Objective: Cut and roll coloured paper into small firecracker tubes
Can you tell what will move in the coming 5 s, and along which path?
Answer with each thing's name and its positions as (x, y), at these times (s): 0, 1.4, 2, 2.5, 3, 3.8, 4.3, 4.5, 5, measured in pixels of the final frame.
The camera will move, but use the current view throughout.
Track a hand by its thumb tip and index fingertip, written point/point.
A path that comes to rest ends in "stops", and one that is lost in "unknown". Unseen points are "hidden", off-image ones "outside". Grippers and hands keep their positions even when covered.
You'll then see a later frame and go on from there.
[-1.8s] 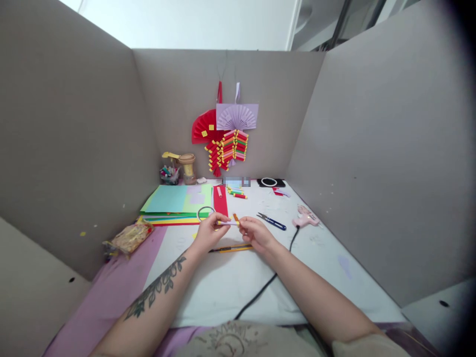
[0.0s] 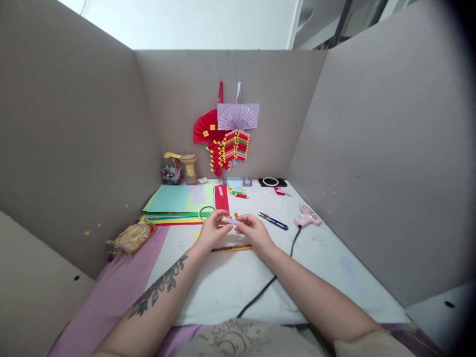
lilac paper tube with yellow ends: (232, 221) (232, 222) (232, 224) (231, 227) (232, 234) (231, 237) (230, 234) stops
left hand: (233, 225)/(228, 215) (229, 221)/(229, 220) (231, 221)/(233, 221) (229, 219)/(231, 221) (235, 225)/(233, 231) (234, 227)/(233, 235) (234, 224)/(234, 228) (234, 223)/(233, 224) (234, 225)/(237, 225)

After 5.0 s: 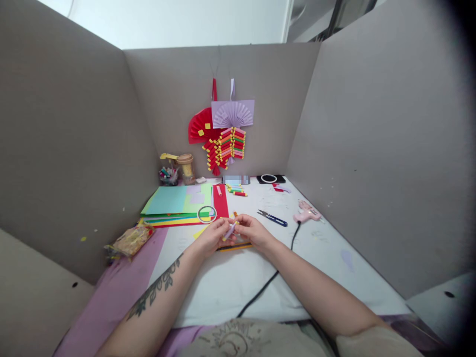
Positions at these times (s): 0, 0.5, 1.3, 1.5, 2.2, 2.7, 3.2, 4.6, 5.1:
lilac paper tube with yellow ends: (231, 231) (231, 230) (236, 223) (237, 224) (235, 225) (235, 226) (235, 226) (221, 221) (231, 227)
left hand: (232, 225)/(235, 225) (235, 227)/(233, 230) (225, 217)/(229, 221) (231, 226)/(230, 225) (236, 230)/(236, 230) (238, 232)/(238, 232) (238, 233)/(237, 234) (222, 215)/(226, 220) (232, 225)/(234, 232)
right hand: (234, 226)/(233, 225) (233, 228)/(234, 225) (241, 220)/(242, 219) (241, 221)/(240, 220) (234, 227)/(236, 226) (235, 223)/(238, 226) (235, 225)/(238, 225) (250, 220)/(249, 222) (240, 222)/(239, 222)

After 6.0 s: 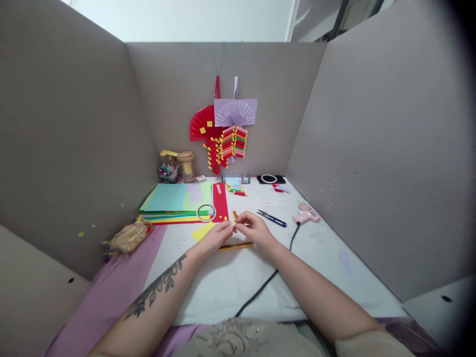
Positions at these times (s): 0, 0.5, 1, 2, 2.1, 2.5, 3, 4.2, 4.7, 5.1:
lilac paper tube with yellow ends: (233, 227) (233, 226) (233, 226) (233, 226) (233, 226) (231, 224) (236, 222) (249, 193) (241, 185) (238, 186)
left hand: (233, 225)/(234, 234) (234, 224)/(233, 233) (235, 225)/(235, 233) (235, 225)/(235, 234) (235, 225)/(236, 234) (237, 230)/(235, 224) (237, 229)/(236, 216) (226, 221)/(226, 218) (222, 217)/(224, 218) (223, 218)/(224, 219)
right hand: (236, 225)/(238, 224) (235, 224)/(239, 222) (236, 223)/(241, 221) (235, 222)/(241, 220) (236, 222)/(242, 220) (239, 223)/(243, 217) (234, 225)/(234, 223) (246, 193)/(247, 193) (242, 186)/(245, 184) (241, 190)/(243, 188)

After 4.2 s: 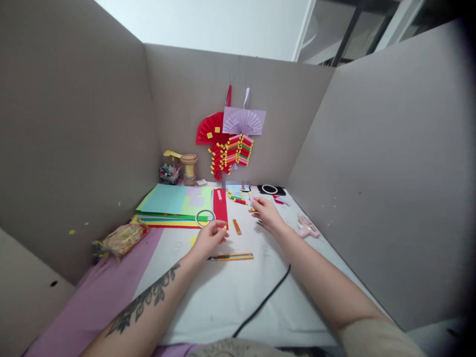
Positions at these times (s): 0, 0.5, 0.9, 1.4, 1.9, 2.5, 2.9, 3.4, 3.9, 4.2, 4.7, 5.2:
lilac paper tube with yellow ends: (251, 202) (242, 193) (238, 194) (237, 194) (237, 194) (237, 194) (237, 194) (237, 194) hidden hidden hidden hidden
thin white tape ring: (205, 218) (205, 218) (205, 218) (205, 218) (206, 218) (182, 209) stops
yellow craft knife: (232, 257) (232, 257) (232, 257) (232, 257) (232, 257) (222, 261) (254, 226) (261, 234) stops
left hand: (228, 230)/(227, 226) (225, 226)/(225, 226) (226, 226)/(226, 228) (225, 232)/(227, 233) (200, 228)/(204, 229) (182, 213)/(181, 213) (200, 243)/(199, 240) (196, 227)/(196, 226) stops
right hand: (249, 202)/(250, 202) (244, 194)/(247, 193) (242, 199)/(244, 197) (244, 203)/(243, 198) (235, 231)/(236, 232) (233, 260)/(231, 260) (256, 226)/(257, 227) (222, 235)/(219, 234) unknown

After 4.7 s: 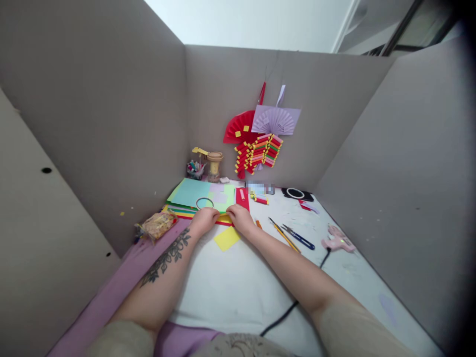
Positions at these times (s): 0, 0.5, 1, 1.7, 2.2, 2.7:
left hand: (219, 216)/(220, 217) (219, 219)/(221, 220) (222, 217)/(222, 220) (216, 213)/(216, 209) (212, 209)/(216, 209) (209, 209)/(212, 208)
right hand: (229, 213)/(226, 213) (230, 215)/(226, 216) (231, 214)/(227, 215) (228, 215)/(224, 217) (226, 203)/(220, 207) (223, 190)/(218, 194)

